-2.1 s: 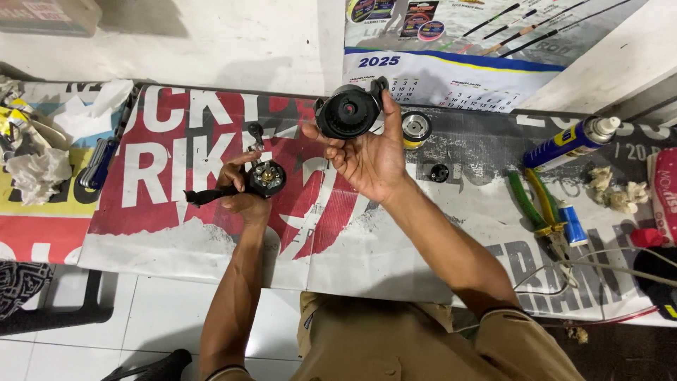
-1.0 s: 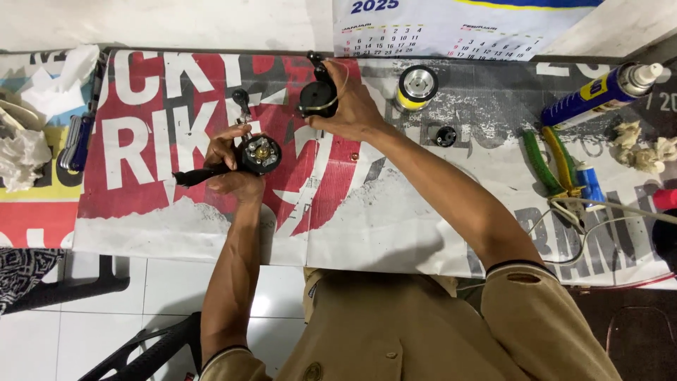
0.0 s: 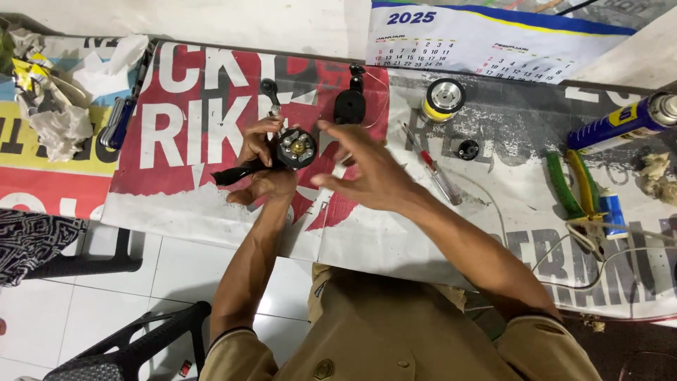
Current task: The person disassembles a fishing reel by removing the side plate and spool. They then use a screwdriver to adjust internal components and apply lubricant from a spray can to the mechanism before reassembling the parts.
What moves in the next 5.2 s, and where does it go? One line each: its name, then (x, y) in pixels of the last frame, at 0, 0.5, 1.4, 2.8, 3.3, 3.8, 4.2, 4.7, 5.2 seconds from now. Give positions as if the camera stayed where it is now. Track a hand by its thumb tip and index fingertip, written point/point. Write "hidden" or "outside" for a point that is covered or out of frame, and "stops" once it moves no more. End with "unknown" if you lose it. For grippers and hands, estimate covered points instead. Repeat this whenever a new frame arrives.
black fishing reel body with crank handle: (294, 149) (314, 157) (318, 148) (300, 126) (304, 124) (307, 123) (307, 122) (307, 119) (288, 115)
left hand: (225, 210)/(268, 165) (227, 237)/(216, 128) (285, 112)/(321, 111) (264, 99)/(299, 101) (275, 97)/(300, 101) (289, 107)/(306, 99) (287, 110)/(305, 98) (284, 119)/(301, 96) (259, 109)/(281, 91)
right hand: (317, 184)/(322, 123) (310, 184)/(305, 129) (337, 170)/(324, 122) (311, 160)/(313, 116) (312, 163)/(316, 121) (317, 130)/(317, 105) (318, 135)/(319, 103) (321, 139)/(323, 114) (348, 151)/(340, 84)

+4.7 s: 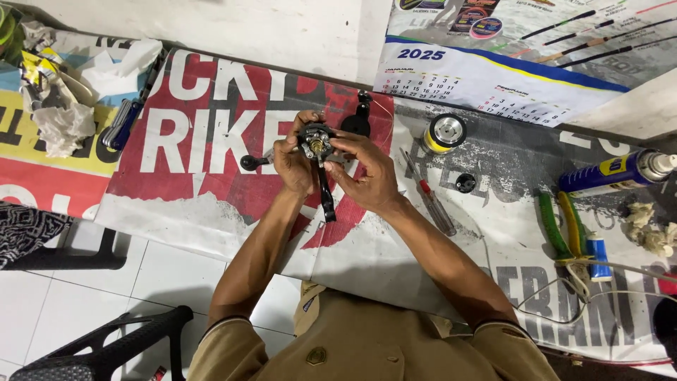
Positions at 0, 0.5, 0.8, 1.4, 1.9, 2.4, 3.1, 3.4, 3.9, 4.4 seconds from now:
black fishing reel body with crank handle: (315, 142) (297, 135) (296, 132) (295, 136) (294, 136) (296, 137) (310, 142) (337, 130) (388, 108) (393, 103)
black reel rotor with wire bail: (357, 123) (357, 123) (354, 133) (379, 108) (373, 120) (344, 127) (347, 127) hidden hidden hidden
left hand: (292, 139)/(310, 117) (269, 127)/(292, 111) (265, 123)/(284, 112) (269, 128)/(289, 117) (263, 126)/(282, 116) (267, 125)/(285, 116) (277, 131)/(293, 116) (303, 118)/(326, 103) (358, 107)/(381, 69) (362, 103)/(384, 66)
right hand: (327, 164)/(332, 141) (352, 175)/(351, 111) (345, 161)/(343, 126) (412, 90)/(377, 77) (403, 103)/(370, 87) (332, 151)/(336, 128) (322, 176)/(332, 131) (339, 163)/(360, 127) (398, 136)/(420, 119) (417, 111)/(425, 107)

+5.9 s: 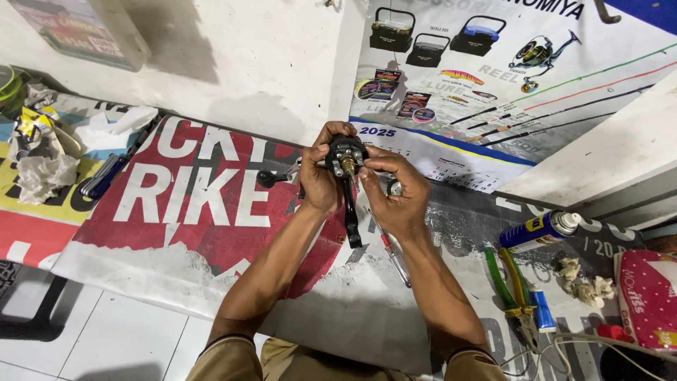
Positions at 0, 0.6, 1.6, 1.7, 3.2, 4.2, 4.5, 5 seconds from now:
left hand: (326, 149)/(344, 133) (324, 149)/(343, 133) (325, 167)/(337, 135) (326, 167)/(338, 135) (327, 156)/(342, 133) (319, 157)/(341, 129) (321, 151)/(339, 131) (317, 142)/(338, 132)

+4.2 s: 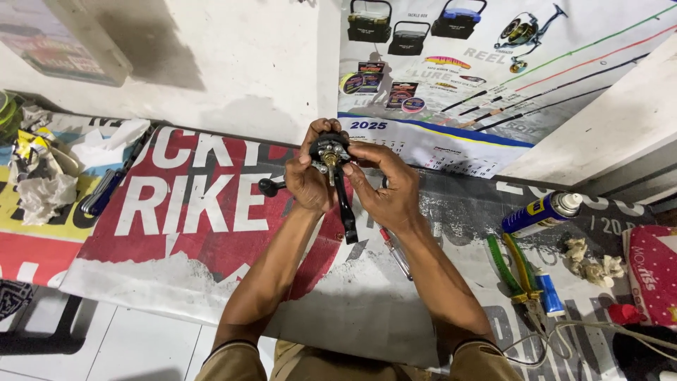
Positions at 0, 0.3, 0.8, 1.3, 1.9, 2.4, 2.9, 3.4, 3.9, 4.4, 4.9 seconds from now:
left hand: (307, 157)/(328, 127) (309, 150)/(326, 129) (304, 141)/(325, 130) (302, 147)/(317, 134) (304, 147)/(318, 134) (316, 134)/(344, 133) (318, 131)/(336, 132) (314, 132)/(332, 132) (302, 153)/(314, 135) (323, 145)/(326, 122) (311, 143)/(331, 120)
right hand: (348, 164)/(351, 151) (345, 163)/(348, 158) (349, 164)/(348, 159) (346, 164)/(349, 158) (346, 167)/(350, 159) (344, 168)/(351, 157) (352, 163)/(358, 159) (336, 175)/(358, 145) (333, 174)/(353, 151) (355, 157)/(357, 148) (354, 155)/(359, 151)

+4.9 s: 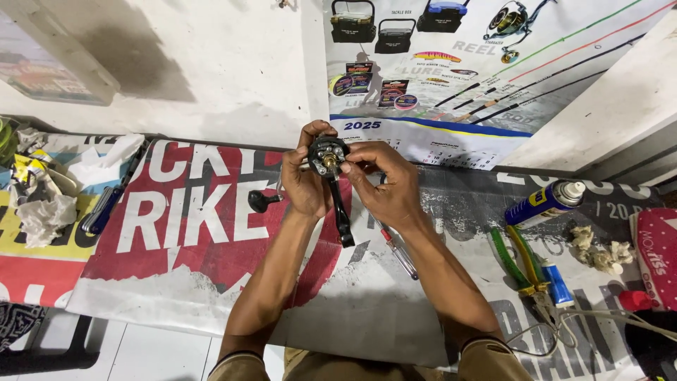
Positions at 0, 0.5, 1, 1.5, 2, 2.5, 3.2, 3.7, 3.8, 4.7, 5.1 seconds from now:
black fishing reel body with crank handle: (328, 156) (328, 156) (329, 154) (346, 154) (338, 152) (338, 153) (337, 153) (334, 152) (335, 152) (339, 159) (334, 161)
left hand: (303, 150)/(322, 124) (306, 150)/(325, 126) (309, 146)/(325, 126) (326, 136)/(335, 131) (328, 140)/(324, 129) (328, 142)/(322, 129) (329, 143)/(324, 130) (330, 143)/(323, 127) (329, 144)/(322, 128) (323, 147)/(330, 132) (317, 149)/(332, 131)
right hand: (346, 160)/(350, 155) (347, 159)/(351, 156) (346, 159)/(349, 155) (367, 147)/(366, 138) (362, 150)/(357, 137) (361, 152)/(360, 138) (363, 156)/(359, 141) (366, 156)/(365, 144) (367, 156)/(365, 144) (356, 163)/(355, 146) (348, 175)/(350, 159)

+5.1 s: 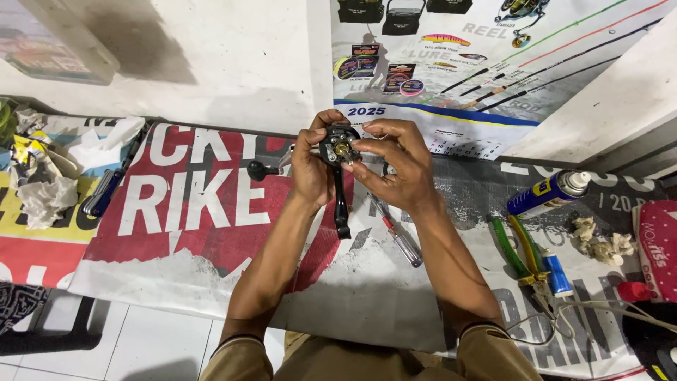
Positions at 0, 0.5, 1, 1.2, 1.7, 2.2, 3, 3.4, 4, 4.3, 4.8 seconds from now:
black fishing reel body with crank handle: (338, 146) (340, 148) (343, 149) (344, 148) (326, 136) (333, 130) (330, 132) (319, 144) (321, 149) (323, 151) (337, 161)
left hand: (322, 133)/(336, 116) (328, 137)/(341, 120) (328, 138)/(343, 121) (328, 137)/(343, 121) (303, 126)/(329, 117) (311, 116)/(349, 119) (304, 123)/(325, 114) (293, 120)/(318, 116) (297, 120)/(323, 122) (295, 116)/(322, 122) (313, 125)/(337, 131)
right hand: (353, 160)/(356, 143) (354, 159)/(351, 145) (357, 159)/(352, 148) (357, 159)/(351, 147) (358, 159)/(351, 150) (351, 146)/(344, 138) (351, 154)/(351, 147) (349, 162)/(352, 158) (329, 186)/(320, 175) (347, 182)/(349, 165) (371, 166)/(342, 143)

